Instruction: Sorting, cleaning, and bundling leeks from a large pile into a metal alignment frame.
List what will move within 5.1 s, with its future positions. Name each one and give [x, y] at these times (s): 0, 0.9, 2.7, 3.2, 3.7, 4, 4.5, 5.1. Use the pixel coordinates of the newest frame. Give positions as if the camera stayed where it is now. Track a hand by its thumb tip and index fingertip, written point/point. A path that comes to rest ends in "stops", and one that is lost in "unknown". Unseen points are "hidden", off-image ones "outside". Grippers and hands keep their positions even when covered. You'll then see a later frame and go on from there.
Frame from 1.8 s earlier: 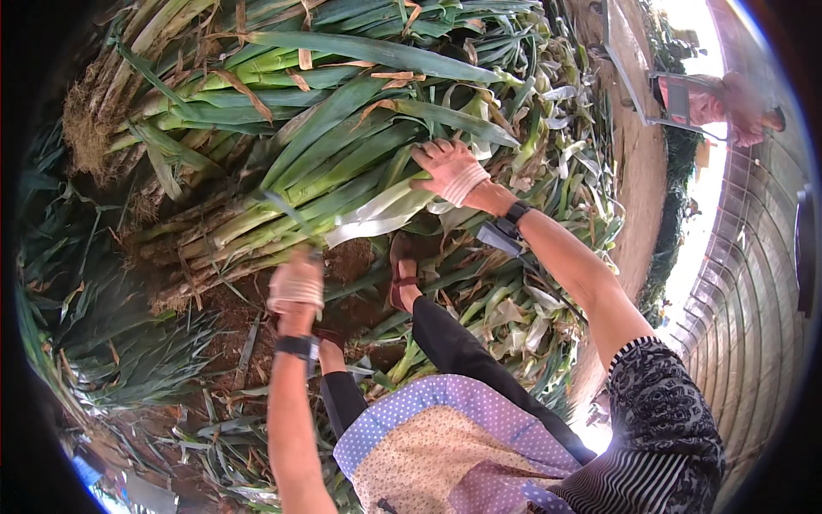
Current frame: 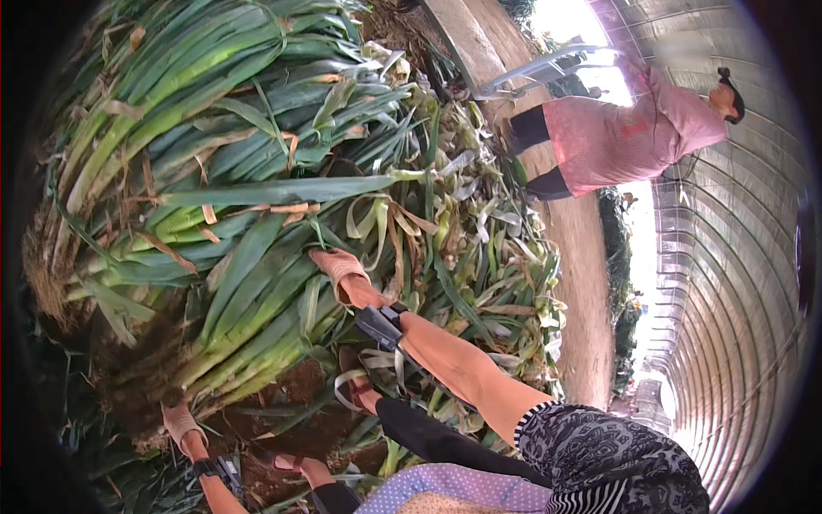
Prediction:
tied bundle of unpeeled leeks: [259, 315] [306, 350] hidden hidden hidden hidden hidden hidden
left hand: [159, 396]/[150, 391] [219, 443]/[214, 444] unknown
right hand: [305, 260]/[300, 248] [416, 320]/[404, 314] unknown

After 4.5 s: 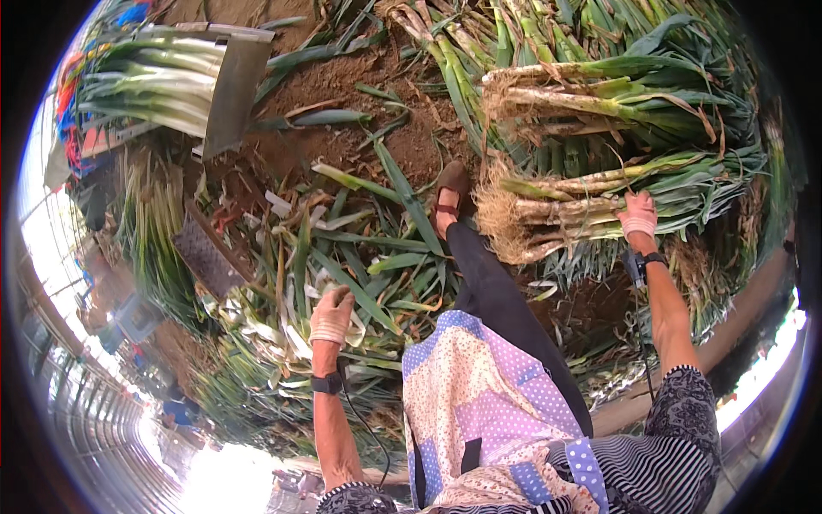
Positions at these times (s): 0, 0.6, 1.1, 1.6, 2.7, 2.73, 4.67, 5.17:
tied bundle of unpeeled leeks: [614, 206] [609, 215] [597, 229] stops
left hand: [351, 296]/[346, 288] [280, 268]/[280, 263] [221, 209]/[221, 209] [205, 196]/[207, 197] [193, 205]/[196, 205] [191, 205]/[194, 205] [175, 143]/[182, 136] [211, 167]/[207, 166]
right hand: [622, 215]/[631, 199] [625, 220]/[631, 207] [433, 157]/[456, 144] [423, 125]/[435, 133] [321, 78]/[320, 60] [314, 72]/[314, 56] [235, 4]/[254, 0] [204, 29]/[219, 34]

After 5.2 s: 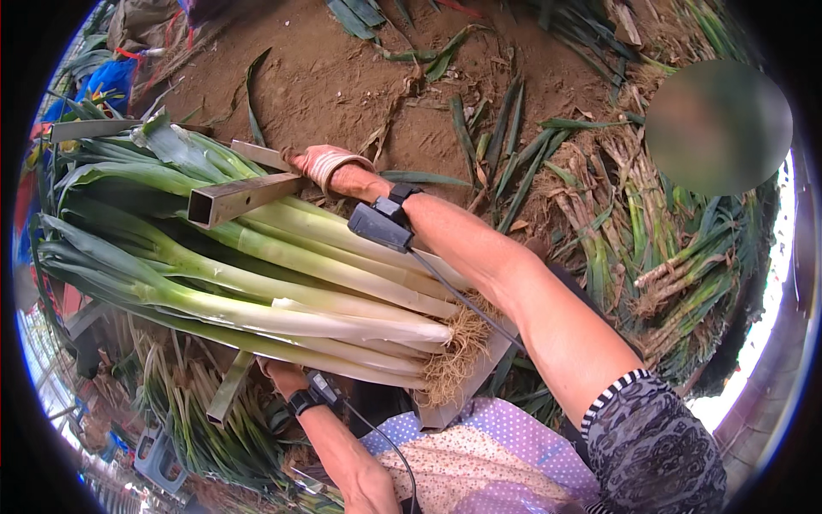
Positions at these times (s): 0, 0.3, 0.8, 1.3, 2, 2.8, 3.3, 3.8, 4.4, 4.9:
metal alignment frame with peeled leeks: [270, 270] [312, 254] [420, 185] [548, 204] stops
small folding stool: [334, 463] [334, 463] [334, 463] [334, 463] [334, 463] [297, 393] [330, 424] [341, 428] hidden hidden
left hand: [286, 347]/[275, 342] [354, 327]/[337, 316] [425, 280]/[424, 271] [355, 426]/[325, 417] [341, 364]/[335, 368] [354, 310]/[343, 313] [362, 305]/[352, 308] [377, 302]/[368, 305] [400, 264]/[392, 265] [370, 227]/[360, 229]
right hand: [289, 157]/[308, 167] [345, 128]/[359, 138] [503, 115]/[495, 112] [672, 212]/[674, 196] [467, 467]/[463, 463] [404, 469]/[398, 465] [425, 464]/[419, 461] [439, 438]/[434, 434] [596, 384]/[599, 382] [654, 377]/[653, 377]

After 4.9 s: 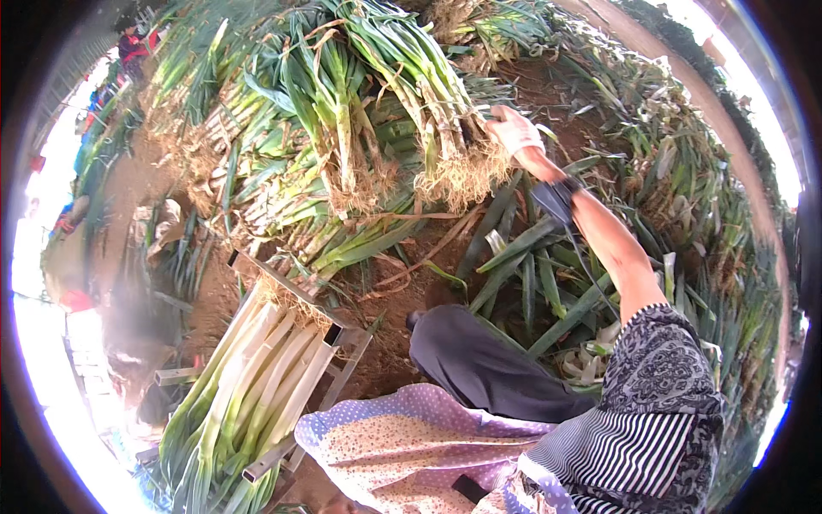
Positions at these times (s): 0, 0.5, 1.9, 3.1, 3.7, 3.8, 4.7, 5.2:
tied bundle of unpeeled leeks: [426, 96] [441, 90] [439, 102] [459, 98] [459, 97] [452, 96] [455, 101] [458, 100]
thin green leaf tie: hidden [447, 105] [460, 123] [481, 116] [454, 125] [464, 123] [457, 129] [453, 124]
left hand: [316, 463]/[320, 467] [259, 369]/[261, 363] [467, 152]/[444, 136] [508, 189]/[508, 167] [476, 165]/[471, 138] [471, 165]/[464, 139] [480, 169]/[465, 144] [480, 169]/[469, 141]
right hand: [487, 124]/[494, 116] [473, 125]/[478, 147] [489, 132]/[491, 137] [494, 135]/[497, 137] [475, 138]/[475, 137] [485, 156]/[486, 151] [489, 145]/[485, 124] [480, 125]/[476, 107]

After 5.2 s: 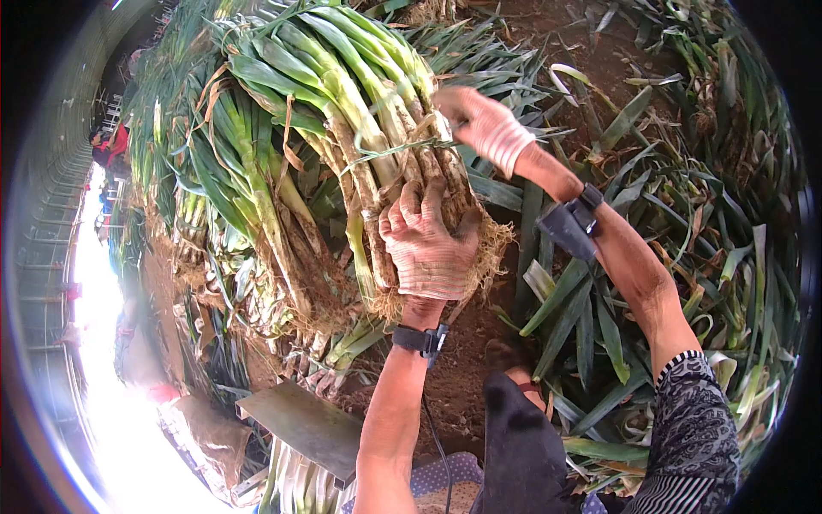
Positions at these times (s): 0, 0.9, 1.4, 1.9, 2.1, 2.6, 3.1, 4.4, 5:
tied bundle of unpeeled leeks: [379, 128] [378, 137] [359, 143] [327, 151] [348, 157] [235, 290] stops
thin green leaf tie: [408, 146] [429, 151] [381, 163] [349, 216] [379, 296] [489, 397] outside hidden hidden
single leek with broad leaves: hidden hidden hidden hidden hidden hidden hidden outside [227, 333]
left hand: [472, 217]/[436, 180] [472, 219]/[440, 183] [478, 219]/[443, 184] [436, 210]/[448, 187] [503, 214]/[465, 185] [460, 371]/[440, 351] outside [319, 513]/[342, 503] [332, 412]/[359, 415]
right hand: [453, 128]/[434, 101] [487, 191]/[482, 184] [443, 117]/[442, 90] [390, 239]/[385, 217] [439, 374]/[426, 356] [585, 483]/[575, 473] unknown

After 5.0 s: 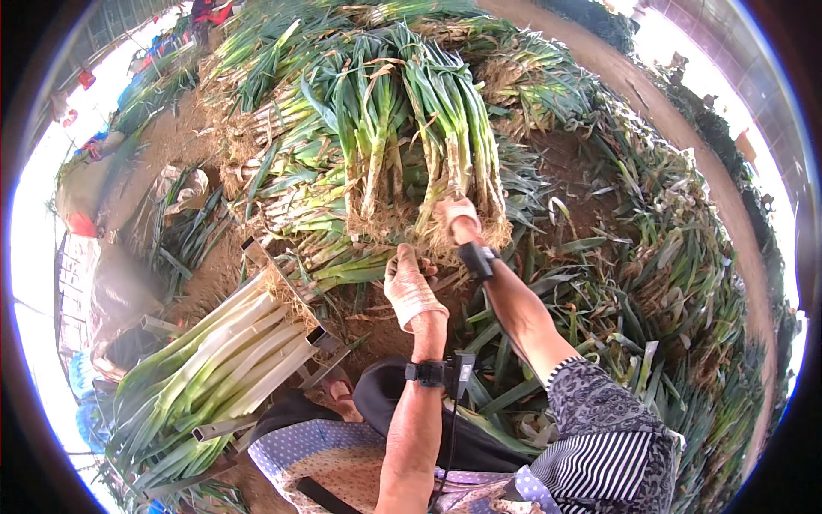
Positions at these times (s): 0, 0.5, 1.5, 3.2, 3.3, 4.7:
single leek with broad leaves: [460, 154] [495, 174] [514, 197] [657, 384] [639, 373] [572, 348]
left hand: [400, 244]/[412, 256] [449, 246]/[452, 255] [468, 244]/[469, 247] [550, 279]/[538, 256] [531, 267]/[519, 248] [473, 244]/[478, 220]
right hand: [438, 204]/[447, 210] [482, 240]/[481, 241] [471, 248]/[465, 248] [545, 398]/[563, 368] [534, 387]/[545, 361] [508, 272]/[505, 255]

